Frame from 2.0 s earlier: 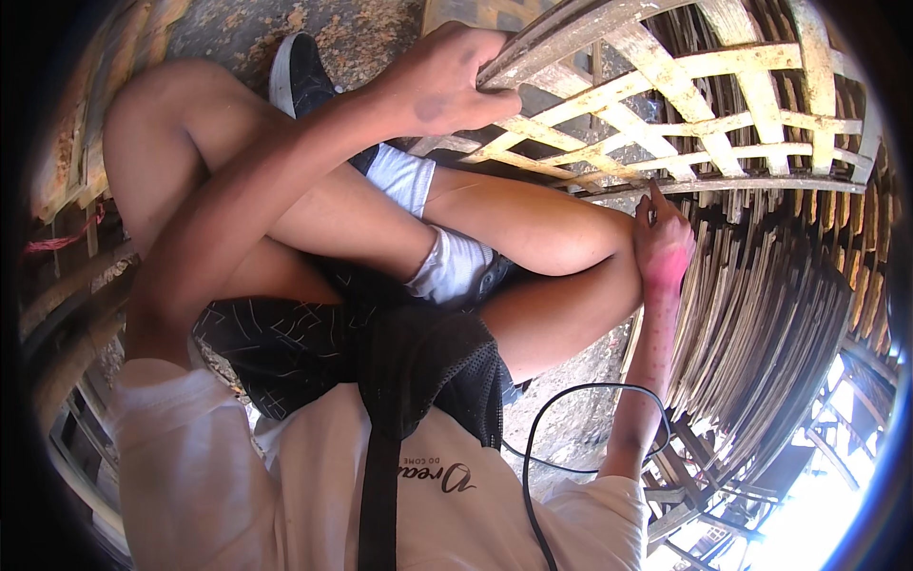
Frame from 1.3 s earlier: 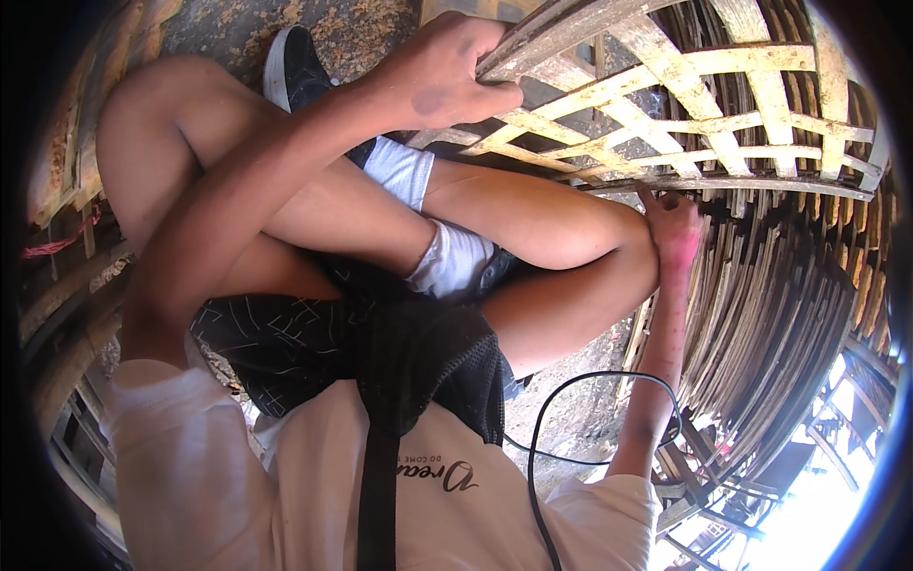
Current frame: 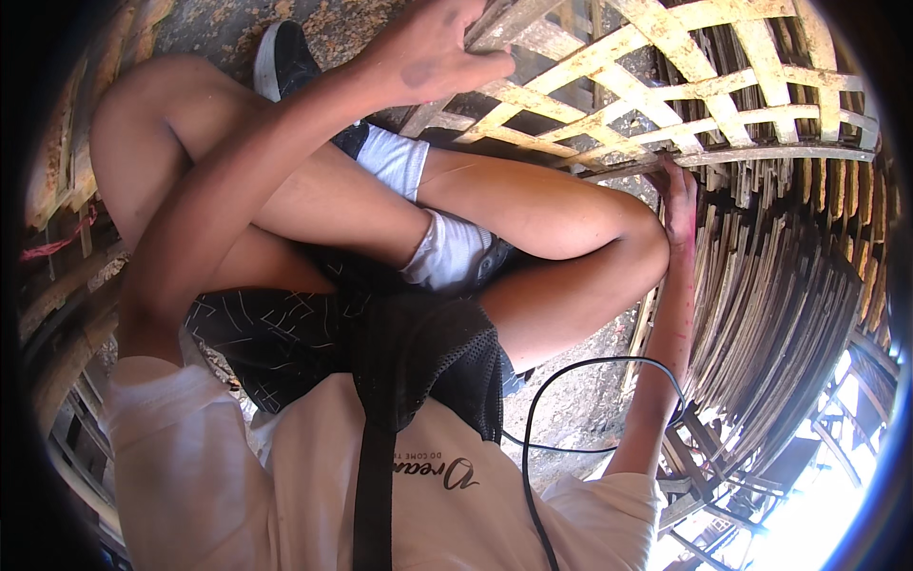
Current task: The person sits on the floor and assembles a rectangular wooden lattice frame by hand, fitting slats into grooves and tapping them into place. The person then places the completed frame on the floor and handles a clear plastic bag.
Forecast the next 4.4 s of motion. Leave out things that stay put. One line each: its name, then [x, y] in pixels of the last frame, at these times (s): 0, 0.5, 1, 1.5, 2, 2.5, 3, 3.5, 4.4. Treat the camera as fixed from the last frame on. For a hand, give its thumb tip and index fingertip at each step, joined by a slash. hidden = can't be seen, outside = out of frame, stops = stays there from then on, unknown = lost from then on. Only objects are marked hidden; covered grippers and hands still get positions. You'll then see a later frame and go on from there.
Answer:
woven bamboo lattice frame: [671, 60] [669, 59] [673, 64] [670, 62] [672, 69] [667, 66] [666, 67] [666, 68] [594, 8]
left hand: [507, 63]/[504, 50] [501, 64]/[500, 53] [503, 60]/[497, 50] [507, 61]/[506, 49] [511, 62]/[506, 53] [506, 62]/[501, 53] [506, 59]/[503, 50] [509, 59]/[504, 48] outside
right hand: [666, 164]/[655, 156] [643, 164]/[653, 166] [646, 162]/[656, 175] [660, 163]/[656, 167] [648, 167]/[657, 172] [641, 168]/[653, 169] [643, 169]/[655, 164] [630, 175]/[638, 168] [633, 99]/[654, 83]

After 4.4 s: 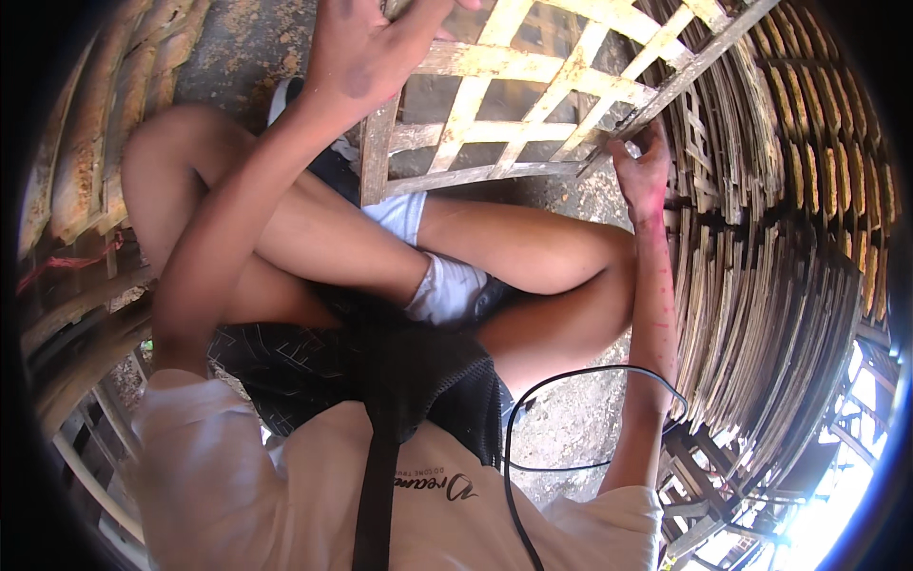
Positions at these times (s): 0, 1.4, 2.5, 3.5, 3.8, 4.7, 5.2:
woven bamboo lattice frame: [556, 50] [477, 40] [512, 53] [518, 47] [518, 29] [482, 14] [479, 3]
right hand: [607, 130]/[626, 112] [602, 79]/[620, 89] [637, 132]/[633, 129] [657, 134]/[649, 114] [628, 141]/[660, 95] [609, 144]/[635, 99] [612, 136]/[642, 90]

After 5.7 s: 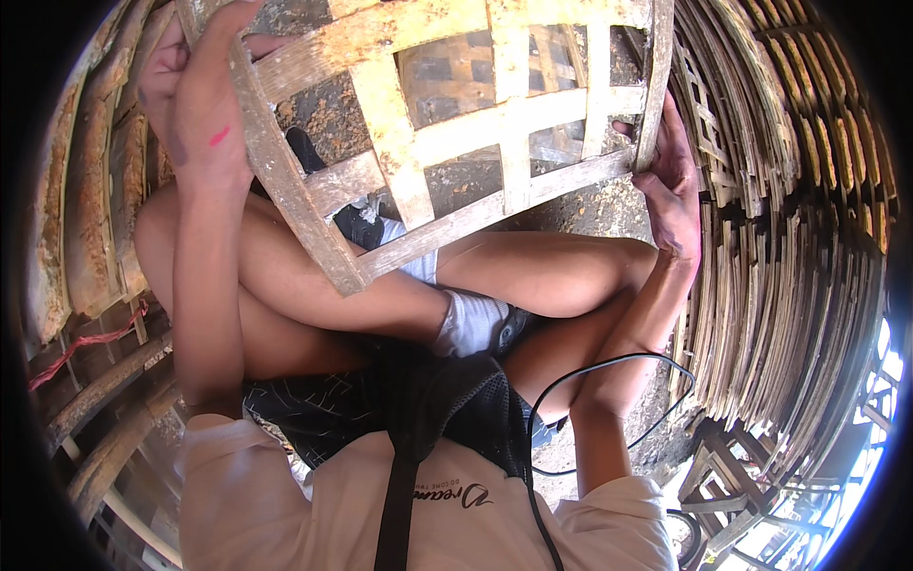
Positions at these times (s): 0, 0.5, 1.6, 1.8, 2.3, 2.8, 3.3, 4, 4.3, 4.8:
woven bamboo lattice frame: [454, 31] [444, 26] [470, 31] [466, 30] [502, 46] [524, 67] [515, 74] [529, 82] [522, 80] [521, 76]
left hand: [240, 10]/outside [229, 10]/outside [230, 12]/outside [234, 15]/outside [238, 38]/[263, 26] [290, 49]/[295, 9] [282, 41]/outside [318, 53]/[324, 10] [311, 52]/[317, 9] [306, 46]/[324, 33]
right hand: [631, 164]/[656, 95] [623, 160]/[654, 90] [645, 124]/[675, 111] [635, 126]/[664, 106] [669, 129]/[674, 126] [674, 124]/[663, 127] [658, 156]/[663, 135] [631, 159]/[635, 142] [657, 151]/[653, 129] [672, 137]/[721, 121]

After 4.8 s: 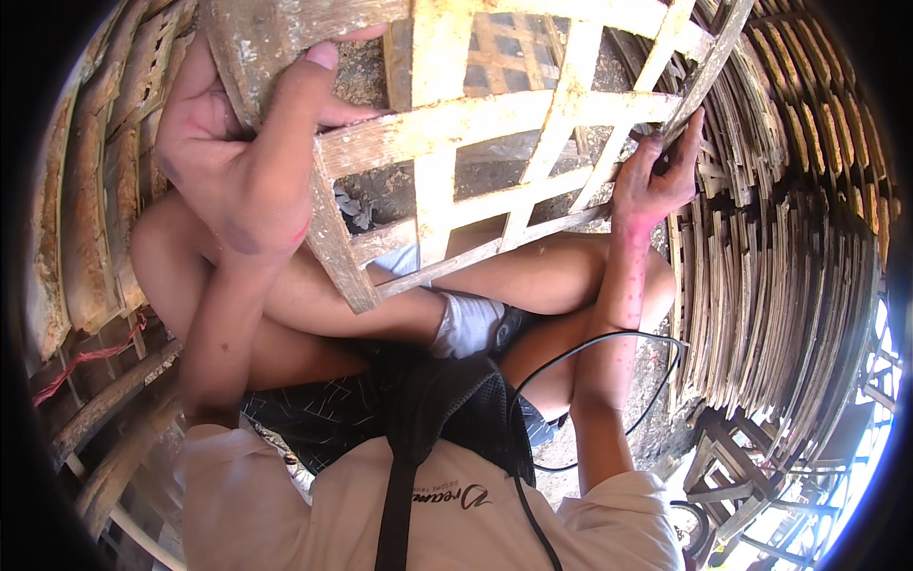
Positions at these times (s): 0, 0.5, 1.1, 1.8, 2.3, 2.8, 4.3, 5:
woven bamboo lattice frame: [506, 79] [515, 82] [523, 88] [525, 85] [512, 85] [529, 87] [570, 76] [602, 96]
left hand: [297, 57]/[313, 44] [302, 68]/[310, 34] [326, 76]/[329, 35] [327, 75]/[336, 47] [321, 74]/[326, 35] [352, 78]/[348, 22] [400, 118]/[385, 51] [421, 158]/[406, 83]
right hand: [658, 131]/[705, 113] [665, 130]/[705, 121] [650, 133]/[691, 112] [642, 128]/[681, 108] [656, 127]/[681, 114] [676, 124]/[687, 122] [664, 125]/[679, 115] [720, 139]/[692, 121]

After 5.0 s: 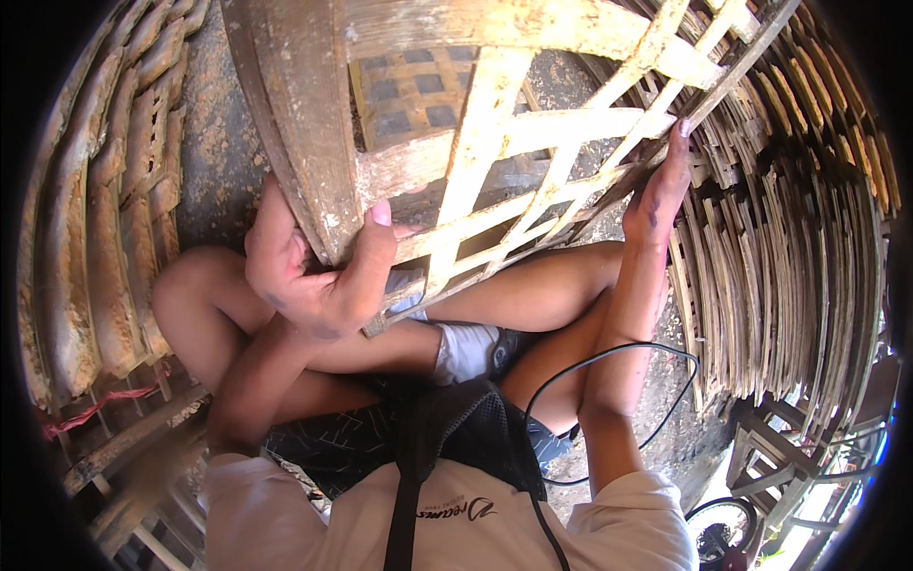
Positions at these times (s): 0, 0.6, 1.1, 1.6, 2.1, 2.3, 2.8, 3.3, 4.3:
woven bamboo lattice frame: [542, 114] [544, 102] [586, 100] [604, 101] [593, 90] [588, 83] [577, 46] [568, 47] [450, 78]
left hand: [376, 208]/[352, 148] [371, 201]/[348, 142] [407, 224]/[374, 168] [447, 249]/[424, 209] [442, 241]/[430, 208] [430, 231]/[418, 200] [415, 203]/[403, 179] [413, 202]/[402, 182] [352, 97]/[354, 92]
right hand: [679, 125]/[652, 116] [681, 124]/[648, 146] [690, 127]/[687, 140] [665, 129]/[679, 144] [654, 126]/[661, 131] [657, 127]/[654, 137] [703, 97]/[707, 83] [682, 10]/outside [562, 90]/[561, 130]

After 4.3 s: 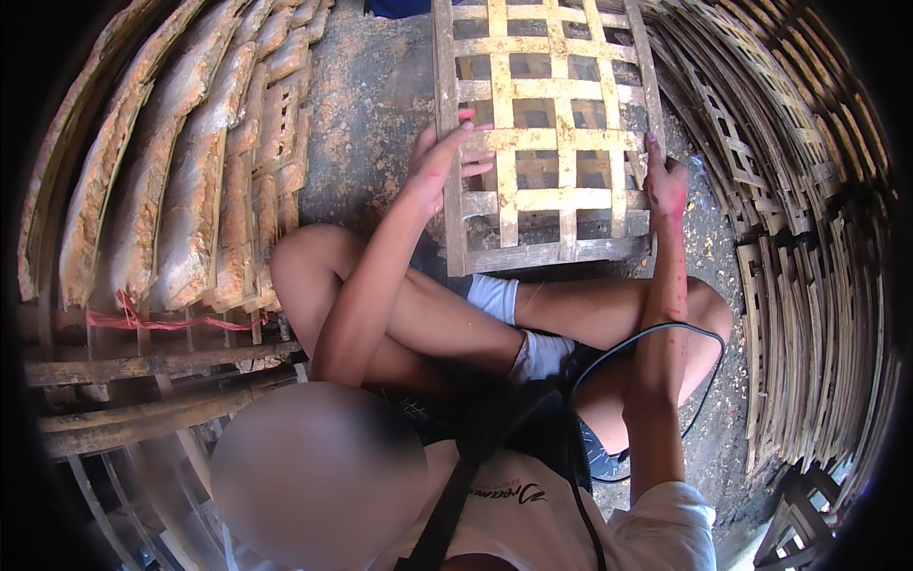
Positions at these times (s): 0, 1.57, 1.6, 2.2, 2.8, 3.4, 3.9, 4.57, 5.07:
woven bamboo lattice frame: [549, 121] [473, 72] [469, 74] [471, 64] [476, 74] [531, 84] [555, 69] [607, 76] [720, 69]
left hand: [468, 130]/[469, 125] [342, 93]/[363, 95] [345, 93]/[367, 95] [352, 91]/[369, 94] [360, 111]/[382, 118] [432, 118]/[429, 124] [426, 94]/[405, 97] outside unknown
right hand: [646, 136]/[646, 175] [607, 192]/[626, 196] [607, 196]/[623, 200] [640, 190]/[656, 196] [662, 135]/[636, 145] [626, 177]/[639, 180] [652, 165]/[666, 180] [792, 179]/[776, 212] [826, 166]/[805, 210]

